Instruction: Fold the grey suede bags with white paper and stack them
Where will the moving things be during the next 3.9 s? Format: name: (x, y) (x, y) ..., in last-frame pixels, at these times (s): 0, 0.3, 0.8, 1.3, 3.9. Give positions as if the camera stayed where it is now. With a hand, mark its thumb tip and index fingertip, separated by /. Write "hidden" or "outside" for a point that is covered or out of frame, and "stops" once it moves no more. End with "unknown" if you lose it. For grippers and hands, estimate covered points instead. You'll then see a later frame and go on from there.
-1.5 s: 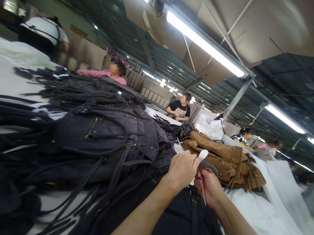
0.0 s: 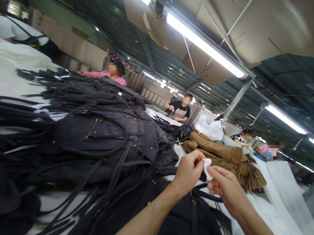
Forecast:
dark grey suede bag: (179, 215) (179, 216) (180, 216) (180, 219) (172, 228)
small white tape strip: (208, 167) (208, 168) (208, 165) (207, 166) (182, 152)
left hand: (203, 163)/(206, 165) (201, 163)/(206, 165) (203, 160)/(206, 166) (201, 162)/(205, 165) (183, 197)/(188, 196)
right hand: (207, 168)/(205, 173) (207, 166)/(206, 170) (206, 163)/(205, 165) (209, 159)/(206, 159) (190, 162)/(191, 162)

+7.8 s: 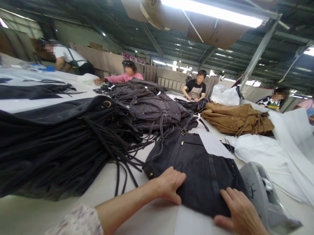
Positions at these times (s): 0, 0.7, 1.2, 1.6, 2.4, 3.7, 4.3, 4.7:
dark grey suede bag: (196, 171) (193, 162) (195, 156) (190, 153) (191, 152) (190, 152) (191, 151) (193, 153)
left hand: (180, 207)/(182, 186) (195, 196)/(192, 177) (198, 172)/(194, 160) (213, 168)/(204, 159) (213, 161)/(205, 158) (210, 167)/(209, 159) (213, 167)/(212, 169) (208, 177)/(214, 173)
right hand: (216, 218)/(220, 193) (220, 190)/(216, 179) (215, 167)/(219, 167) (211, 163)/(216, 163) (230, 171)/(233, 166) (239, 167)/(231, 164) (239, 176)/(229, 171) (238, 184)/(228, 170)

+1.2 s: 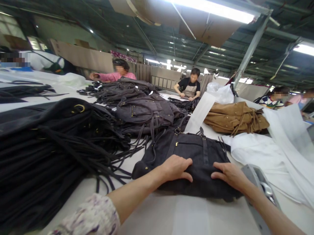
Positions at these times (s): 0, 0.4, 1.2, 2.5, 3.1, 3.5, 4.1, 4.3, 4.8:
dark grey suede bag: (189, 163) (185, 159) (185, 158) (184, 157) (185, 157) (187, 159) (189, 165) stops
left hand: (193, 183)/(188, 168) (210, 176)/(200, 165) (209, 168)/(200, 164) (206, 174)/(205, 166) (209, 175)/(208, 177) (204, 187)/(210, 182) (196, 187)/(200, 180) (174, 178)/(174, 168) (168, 170)/(168, 169)
right hand: (211, 174)/(216, 174) (207, 169)/(212, 169) (228, 177)/(231, 171) (237, 172)/(229, 169) (237, 183)/(226, 177) (237, 191)/(225, 176) (205, 179)/(200, 167) stops

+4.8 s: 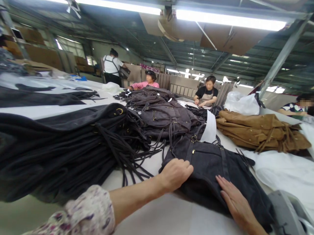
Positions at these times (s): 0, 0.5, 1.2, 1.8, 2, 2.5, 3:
left hand: (185, 173)/(185, 173) (192, 185)/(192, 176) (169, 174)/(176, 171) (169, 179)/(164, 183) (167, 183)/(163, 187) (169, 182)/(164, 184) (202, 201)/(213, 191)
right hand: (222, 194)/(218, 179) (222, 194)/(217, 180) (221, 199)/(218, 181) (219, 203)/(217, 181) (218, 203)/(217, 181) (218, 205)/(209, 191) (216, 207)/(208, 193)

